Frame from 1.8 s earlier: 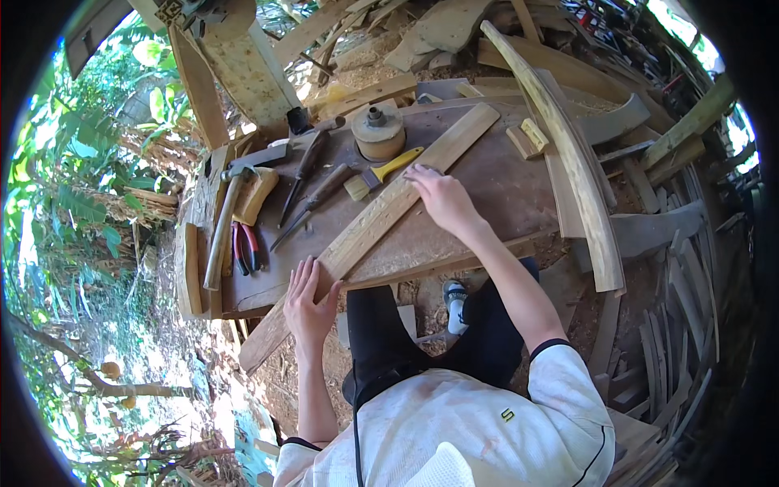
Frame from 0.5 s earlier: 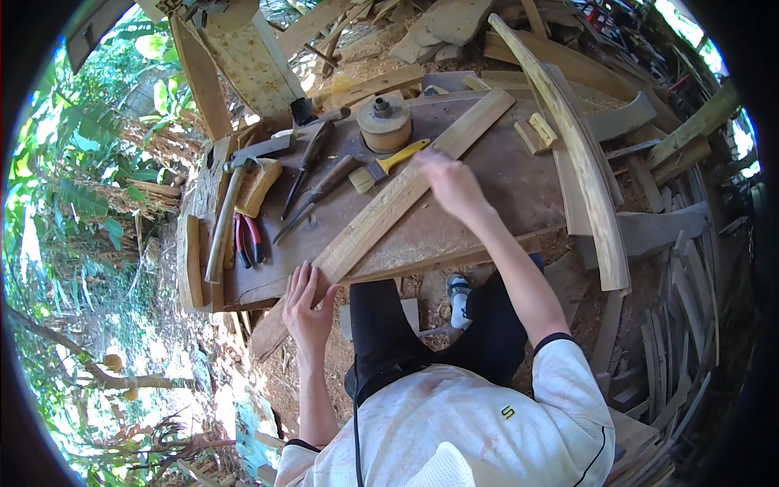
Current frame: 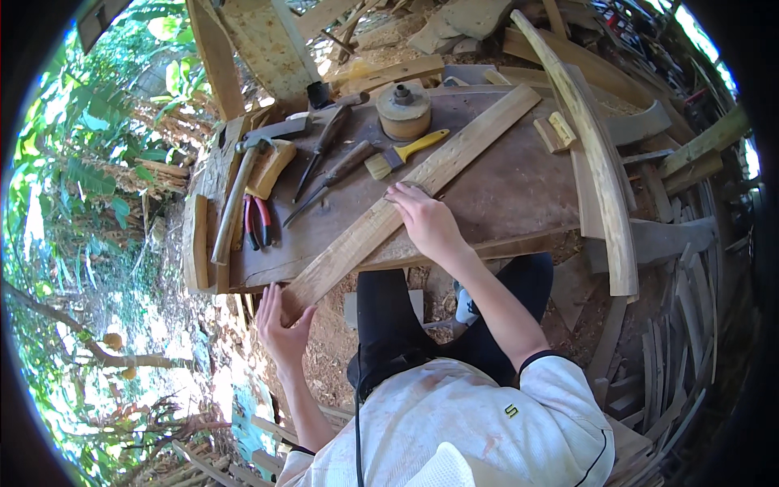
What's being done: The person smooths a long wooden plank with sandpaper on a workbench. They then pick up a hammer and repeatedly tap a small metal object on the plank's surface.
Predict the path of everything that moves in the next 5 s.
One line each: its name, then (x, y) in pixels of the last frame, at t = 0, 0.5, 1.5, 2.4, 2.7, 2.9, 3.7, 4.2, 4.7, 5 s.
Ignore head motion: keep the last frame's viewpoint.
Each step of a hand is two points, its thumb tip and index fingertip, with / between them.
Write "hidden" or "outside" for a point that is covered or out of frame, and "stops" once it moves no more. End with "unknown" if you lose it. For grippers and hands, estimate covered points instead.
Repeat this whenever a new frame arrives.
long flat wooden plank: (392, 208) (382, 214) (373, 237) (382, 234) (386, 225) (388, 224) (396, 213) (385, 221) (389, 215) (384, 214)
round sandpaper disc: (408, 192) (377, 222) (389, 221) (384, 227) (361, 238) (309, 304) (423, 175) (382, 209) (385, 204) (303, 315)
left hand: (313, 309)/(274, 287) (312, 329)/(258, 304) (318, 336)/(276, 309) (314, 331)/(278, 304) (314, 329)/(279, 301) (315, 330)/(279, 303) (296, 343)/(284, 330) (296, 342)/(292, 330) (304, 338)/(300, 350) (297, 340)/(294, 356)
right hand: (398, 206)/(392, 193) (371, 244)/(359, 226) (394, 237)/(374, 224) (386, 245)/(371, 231) (358, 261)/(345, 241) (314, 325)/(298, 311) (418, 191)/(410, 176) (375, 230)/(362, 216) (382, 221)/(369, 205) (306, 335)/(287, 328)

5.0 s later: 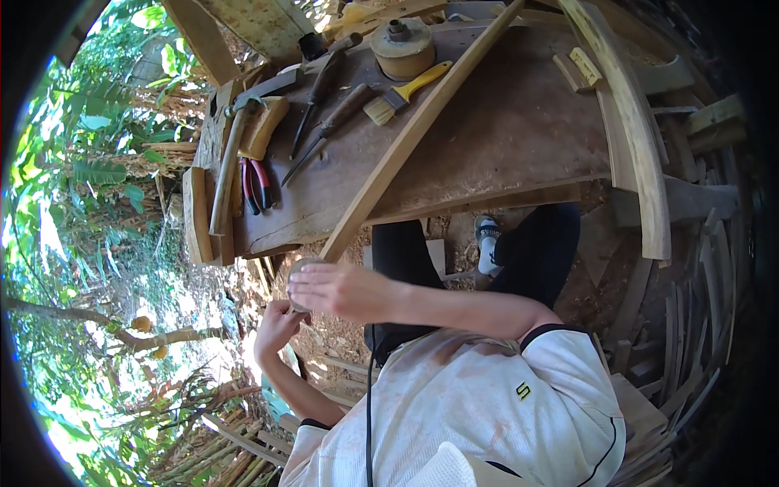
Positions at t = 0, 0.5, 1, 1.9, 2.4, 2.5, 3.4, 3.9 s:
long flat wooden plank: (393, 162) (379, 185) (369, 200) (382, 190) (403, 184) (400, 183) (393, 185) (393, 185)
round sandpaper disc: (308, 280) (366, 180) (438, 76) (490, 53) (316, 268) (351, 208) (418, 153) (348, 244)
left hand: (308, 304)/(307, 321) (293, 328)/(293, 340) (274, 355)/(276, 360) (275, 338)/(275, 346) (305, 316)/(309, 326) (305, 320)/(315, 325) (305, 315)/(320, 312) (279, 292)/(321, 310)
right hand: (314, 301)/(292, 295) (370, 199)/(353, 194) (442, 87)/(429, 78) (479, 59)/(472, 48) (320, 291)/(300, 285) (352, 227)/(335, 217) (423, 172)/(406, 157) (355, 263)/(333, 245)

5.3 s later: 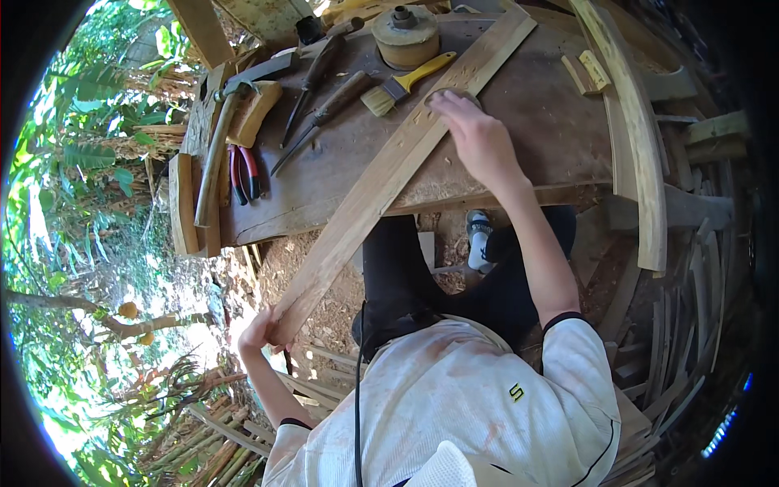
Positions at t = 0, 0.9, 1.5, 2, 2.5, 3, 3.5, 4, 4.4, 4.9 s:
long flat wooden plank: (386, 178) (361, 205) (354, 212) (351, 214) (366, 214) (378, 198) (380, 197) (378, 196) (391, 189) (391, 199)
round sandpaper disc: (452, 105) (404, 157) (460, 106) (482, 80) (485, 109) (412, 162) (480, 178) (484, 148) (490, 111) (450, 118)
left hand: (268, 303)/(293, 307) (304, 322)/(283, 274) (296, 324)/(275, 280) (297, 323)/(275, 281) (315, 314)/(299, 277) (332, 300)/(313, 260) (338, 300)/(316, 261) (339, 301)/(316, 267) (350, 290)/(330, 255) (336, 306)/(309, 271)
right hand: (441, 128)/(423, 111) (417, 166)/(400, 150) (460, 120)/(441, 102) (478, 96)/(466, 88) (478, 120)/(468, 99) (412, 181)/(395, 166) (480, 202)/(464, 185) (491, 172)/(480, 150) (488, 150)/(473, 126) (454, 136)/(436, 119)

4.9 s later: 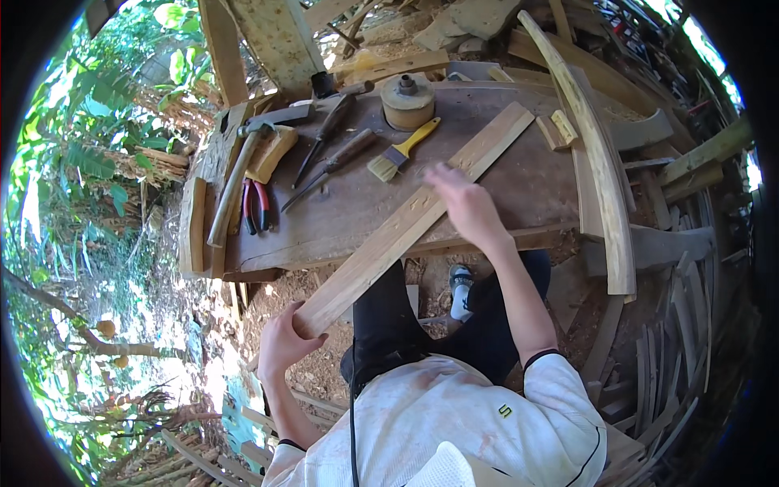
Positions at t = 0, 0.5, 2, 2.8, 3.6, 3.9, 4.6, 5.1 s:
long flat wooden plank: (385, 245) (398, 225) (397, 211) (420, 197) (416, 198) (418, 201) (399, 218) (399, 217)
round sandpaper disc: (441, 174) (433, 174) (347, 294) (372, 258) (360, 277) (421, 188) (399, 218) (447, 169)
left hand: (329, 339)/(304, 304) (357, 326)/(330, 307) (342, 341)/(319, 330) (320, 305)/(364, 342) (327, 285)/(375, 317) (325, 283)/(366, 319) (282, 324)/(283, 309) (331, 323)/(308, 284)
right hand: (443, 190)/(429, 174) (434, 190)/(422, 176) (353, 313)/(338, 297) (381, 289)/(362, 276) (372, 285)/(357, 271) (411, 219)/(402, 206) (403, 240)/(392, 224) (436, 193)/(430, 177)

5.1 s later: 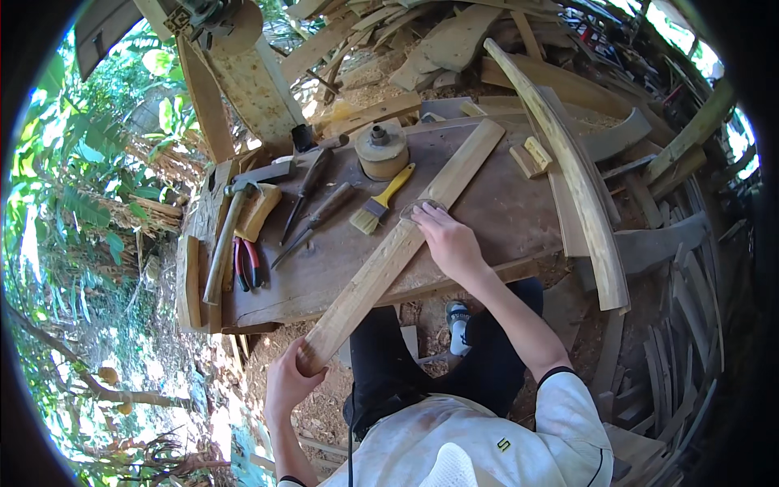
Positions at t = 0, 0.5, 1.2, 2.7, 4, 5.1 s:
long flat wooden plank: (385, 264) (372, 282) (366, 296) (370, 284) (365, 283) (392, 273)
round sandpaper disc: (425, 213) (402, 242) (421, 228) (411, 227) (344, 310) (354, 317)
left hand: (328, 372)/(302, 336) (324, 366)/(307, 330) (304, 386)/(288, 350) (338, 363)/(314, 332) (313, 399)/(286, 376) (328, 414)/(333, 402)
right hand: (417, 238)/(409, 223) (405, 256)/(396, 242) (438, 229)/(429, 215) (411, 254)/(399, 239) (347, 336)/(334, 316) (368, 343)/(351, 329)

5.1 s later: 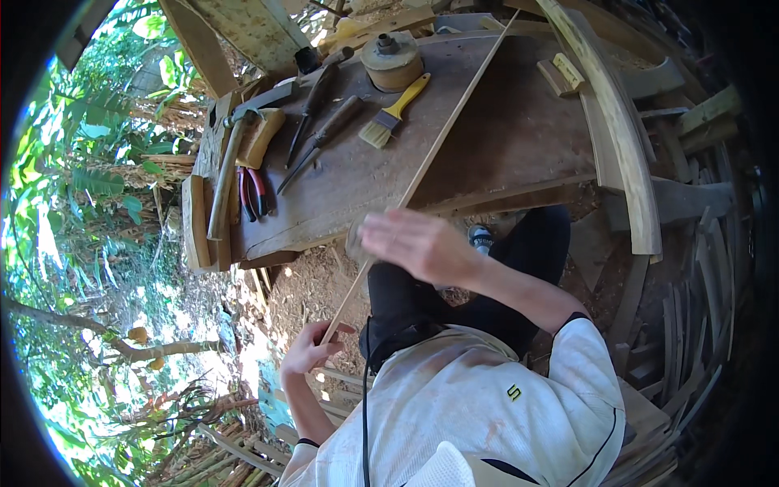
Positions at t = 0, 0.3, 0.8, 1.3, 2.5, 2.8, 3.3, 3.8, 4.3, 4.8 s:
long flat wooden plank: (410, 191) (400, 194) (392, 195) (385, 210) (365, 221) (382, 193) (395, 195) (393, 195) (397, 188) (383, 206)
round sandpaper disc: (366, 239) (355, 258) (386, 193) (375, 195) (360, 212) (325, 304) (369, 245) (347, 282) (416, 148) (470, 102)
left hand: (342, 346)/(348, 333) (338, 337)/(353, 330) (337, 335)/(356, 329) (317, 353)/(337, 343) (286, 378)/(303, 361) (328, 335)/(337, 322) (351, 316)/(326, 304) (357, 308)/(331, 286) (329, 330)/(306, 308) (277, 364)/(258, 346)
right hand: (382, 268)/(363, 253) (378, 275)/(357, 263) (387, 233)/(371, 219) (397, 189)/(384, 184) (370, 235)/(351, 224) (345, 320)/(326, 309) (388, 243)/(371, 233) (365, 284)/(349, 270) (428, 163)/(413, 150) (462, 114)/(450, 104)

